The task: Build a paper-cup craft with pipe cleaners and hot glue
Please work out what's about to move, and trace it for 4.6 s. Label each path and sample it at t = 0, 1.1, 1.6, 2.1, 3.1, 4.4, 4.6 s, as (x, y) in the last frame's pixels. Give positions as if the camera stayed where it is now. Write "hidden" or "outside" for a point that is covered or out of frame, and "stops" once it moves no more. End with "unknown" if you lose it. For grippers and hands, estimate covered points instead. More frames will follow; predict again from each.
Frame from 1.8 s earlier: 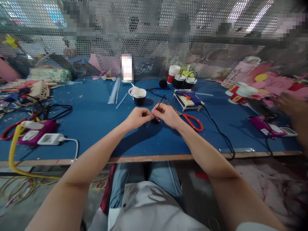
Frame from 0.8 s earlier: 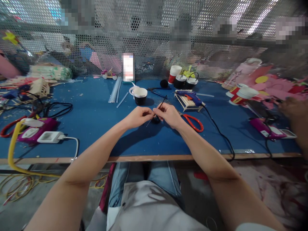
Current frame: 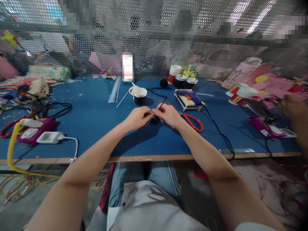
small black yarn ball: (155, 120) (155, 120) (155, 120) (155, 120) (155, 120) (151, 122) (150, 123)

